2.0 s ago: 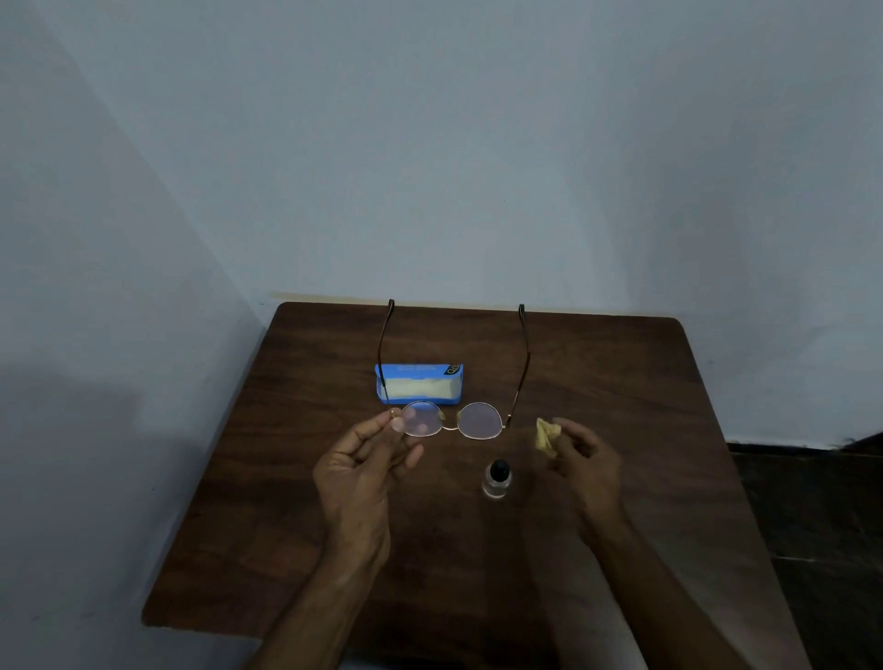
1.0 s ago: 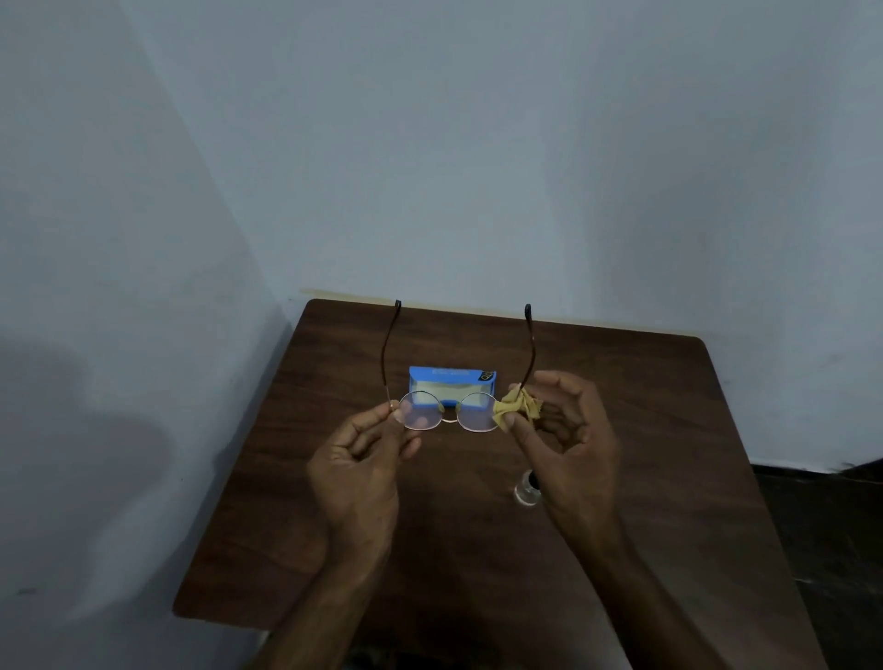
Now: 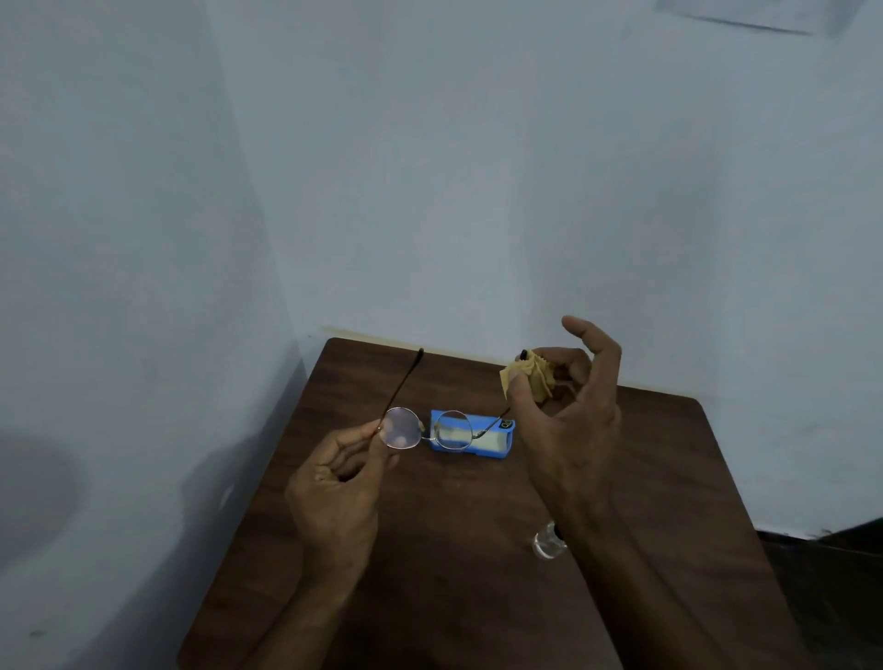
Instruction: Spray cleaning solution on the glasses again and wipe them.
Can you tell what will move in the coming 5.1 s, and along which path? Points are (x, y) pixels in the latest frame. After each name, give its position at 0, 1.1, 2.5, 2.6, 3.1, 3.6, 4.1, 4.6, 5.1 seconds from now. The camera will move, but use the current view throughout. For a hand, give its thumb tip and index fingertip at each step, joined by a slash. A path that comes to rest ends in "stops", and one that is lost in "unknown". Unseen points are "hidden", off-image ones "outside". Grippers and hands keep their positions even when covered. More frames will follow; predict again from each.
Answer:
wire-frame eyeglasses: (428, 432) (411, 435) (413, 451) (414, 447) (411, 443) (401, 444) (393, 453) (404, 461) (420, 462)
yellow cleaning cloth: (527, 376) (482, 417) (475, 415) (475, 418) (469, 440) (492, 416) (503, 376) (414, 429) (384, 445)
left hand: (391, 439)/(379, 420) (371, 442)/(361, 425) (376, 453)/(366, 437) (375, 451)/(365, 434) (373, 445)/(363, 430) (373, 451)/(360, 434) (368, 459)/(356, 440) (376, 462)/(369, 450) (379, 467)/(374, 442)
right hand: (515, 371)/(569, 322) (467, 420)/(527, 369) (464, 414)/(516, 370) (460, 421)/(512, 375) (459, 446)/(502, 404) (483, 418)/(537, 373) (492, 369)/(550, 329) (411, 437)/(429, 408) (372, 457)/(401, 424)

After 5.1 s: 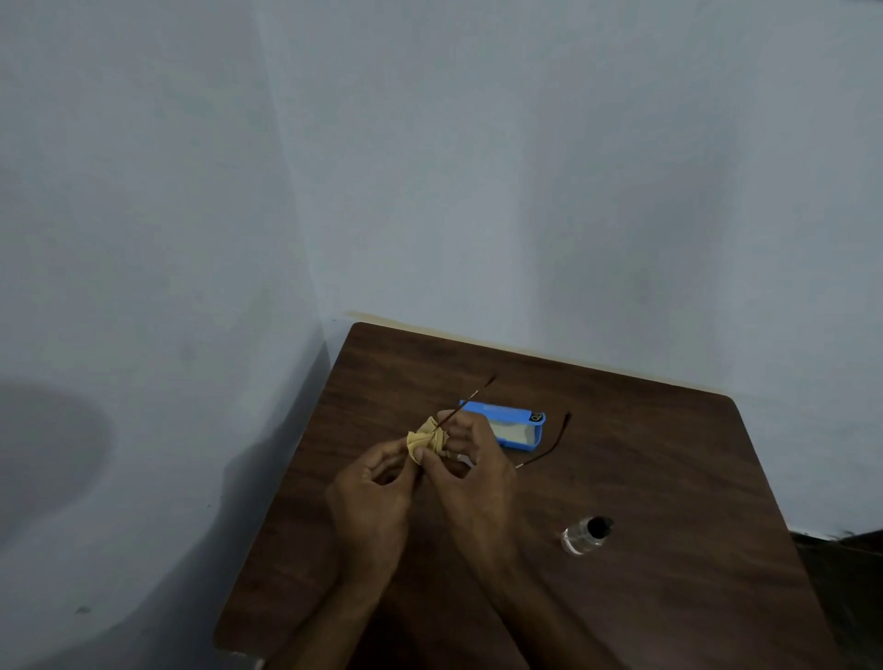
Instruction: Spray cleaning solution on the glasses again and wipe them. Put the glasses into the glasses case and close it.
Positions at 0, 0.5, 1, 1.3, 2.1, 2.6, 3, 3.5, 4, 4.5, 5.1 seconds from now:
wire-frame eyeglasses: (462, 457) (447, 460) (471, 482) (473, 493) (475, 478) (494, 489) (491, 485) (476, 466) (459, 473) (461, 482) (471, 475)
yellow cleaning cloth: (426, 439) (445, 418) (505, 393) (471, 421) (468, 425) (520, 396) (483, 444) (499, 446) (510, 545) (505, 562) (509, 564)
left hand: (420, 461)/(415, 436) (431, 464)/(421, 439) (437, 477)/(434, 456) (443, 483)/(436, 465) (451, 475)/(443, 455) (459, 484)/(453, 462) (471, 479)/(464, 458) (435, 468)/(428, 451) (415, 476)/(409, 461) (417, 485)/(409, 471) (429, 474)/(419, 456)
right hand: (414, 451)/(443, 418) (436, 427)/(496, 377) (515, 380)/(558, 365) (471, 422)/(530, 381) (462, 435)/(543, 368) (536, 383)/(588, 357) (480, 450)/(555, 385) (503, 457)/(538, 416) (514, 546)/(513, 540) (512, 555)/(510, 571) (528, 470)/(534, 455)

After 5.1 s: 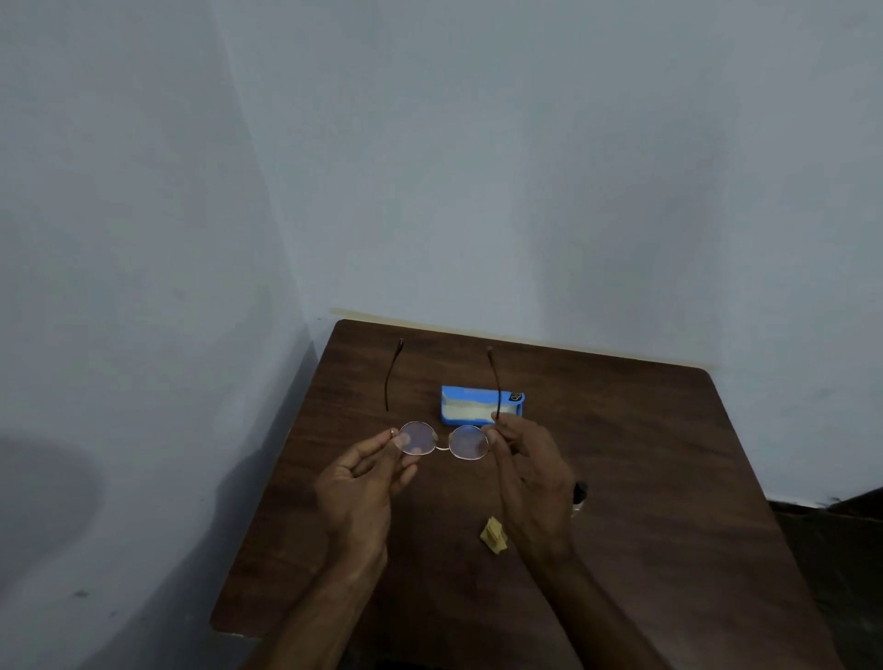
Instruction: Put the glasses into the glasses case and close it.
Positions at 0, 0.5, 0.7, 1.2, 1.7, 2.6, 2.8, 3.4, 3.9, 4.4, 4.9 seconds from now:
wire-frame eyeglasses: (443, 442) (442, 438) (440, 440) (447, 444) (440, 430) (448, 451) (451, 454) (475, 424) (505, 410) (506, 420) (511, 410)
blue glasses case: (481, 406) (481, 406) (481, 406) (481, 406) (481, 406) (481, 406) (481, 406) (481, 406) (481, 406) (500, 352) (501, 357)
left hand: (403, 445)/(395, 429) (401, 440)/(393, 422) (402, 439)/(392, 423) (411, 443)/(404, 428) (399, 437)/(394, 421) (410, 447)/(409, 437) (416, 446)/(415, 440) (440, 420)/(440, 420) (441, 417)/(443, 409) (453, 415)/(456, 404) (461, 411)/(464, 381)
right hand: (494, 432)/(502, 420) (458, 456)/(440, 459) (468, 468)/(457, 434) (430, 406)/(425, 342) (504, 431)/(488, 386) (494, 460)/(487, 431) (494, 467)/(482, 444) (512, 435)/(506, 409) (532, 423)/(532, 407) (530, 422)/(529, 417) (540, 414)/(536, 410)

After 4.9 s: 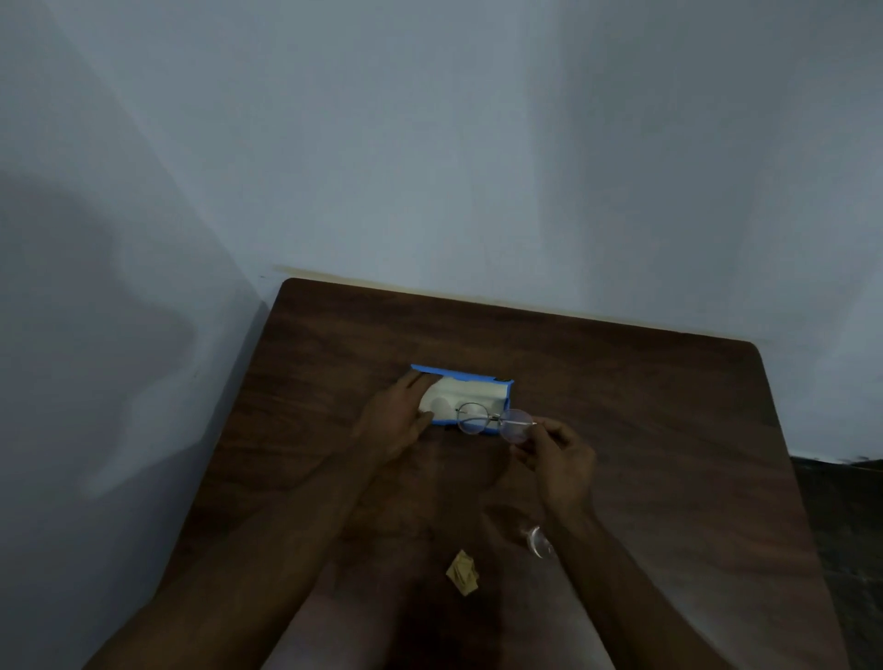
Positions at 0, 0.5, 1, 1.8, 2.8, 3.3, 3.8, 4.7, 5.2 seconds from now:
wire-frame eyeglasses: (494, 420) (476, 396) (454, 403) stops
yellow cleaning cloth: (462, 573) (462, 573) (462, 573) (462, 573) (462, 573) (456, 574) (445, 553) (449, 466) (449, 406)
left hand: (431, 414)/(437, 373) (430, 416)/(437, 361) (430, 415)/(437, 362) (428, 417)/(443, 370) (423, 498)/(422, 458) (438, 567)/(438, 551) (432, 552)/(431, 529) (438, 461)/(437, 435) (438, 403)/(440, 391)
right hand: (530, 428)/(526, 424) (505, 401)/(502, 400) (481, 400)/(486, 402) (480, 412)/(489, 401) (454, 523)/(463, 509) (455, 571)/(465, 566) (450, 571)/(465, 538) (452, 468)/(453, 457) (459, 411)/(458, 400)

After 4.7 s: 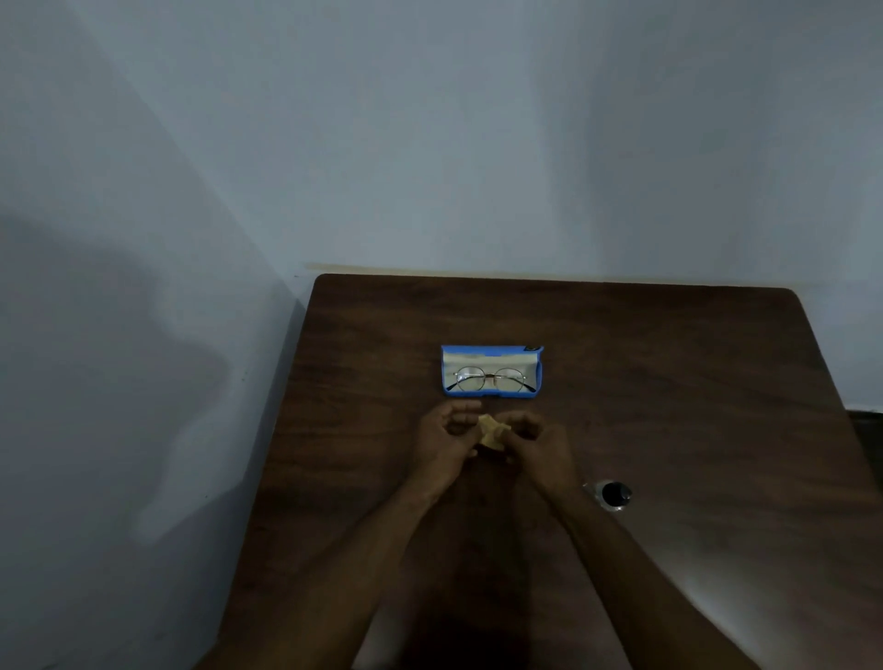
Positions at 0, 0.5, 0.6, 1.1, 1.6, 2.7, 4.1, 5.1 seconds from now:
yellow cleaning cloth: (493, 431) (485, 376) (486, 376) (487, 376) (487, 376) hidden hidden hidden
blue glasses case: (491, 372) (491, 372) (491, 372) (491, 372) (491, 372) (491, 379) (465, 297) (464, 296)
left hand: (482, 427)/(478, 404) (475, 375)/(475, 363) (474, 375)/(475, 363) (468, 374)/(471, 374) (437, 358)/(425, 354) (445, 374)/(442, 357) (423, 295)/(417, 286) (461, 403)/(451, 373)
right hand: (496, 431)/(496, 421) (497, 380)/(494, 370) (494, 382)/(494, 370) (501, 384)/(498, 376) (550, 365)/(558, 361) (535, 371)/(542, 364) (507, 290)/(510, 284) (481, 478)/(488, 450)

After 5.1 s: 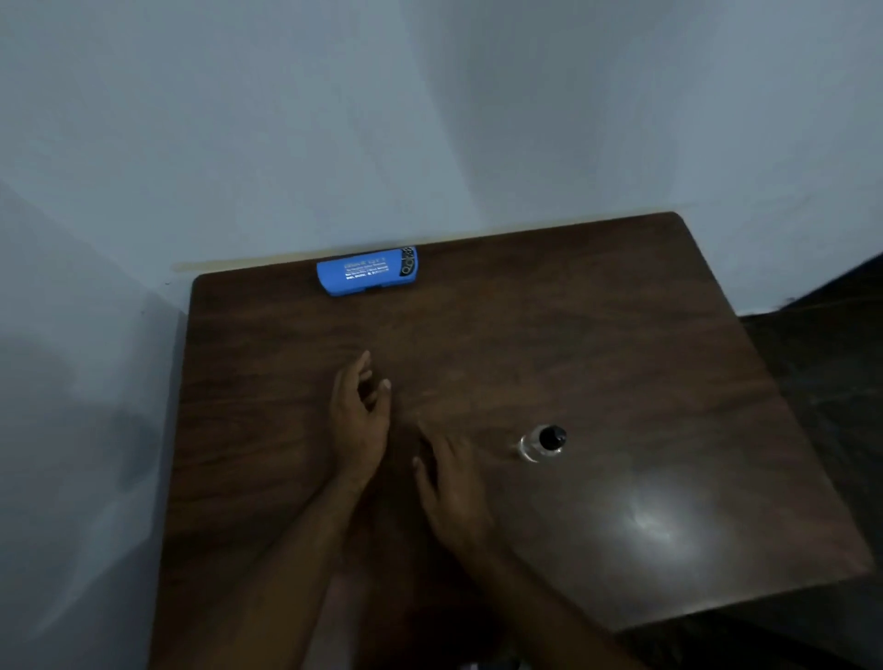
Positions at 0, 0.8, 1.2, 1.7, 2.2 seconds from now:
small clear spray bottle with black top: (542, 443) (548, 449) (533, 393) (455, 252) (445, 240)
left hand: (384, 384)/(367, 355) (414, 383)/(382, 346) (420, 364)/(388, 332) stops
right hand: (419, 458)/(422, 427) (520, 463)/(563, 428) (510, 402)/(536, 378) (447, 269)/(465, 243) (442, 265)/(458, 229)

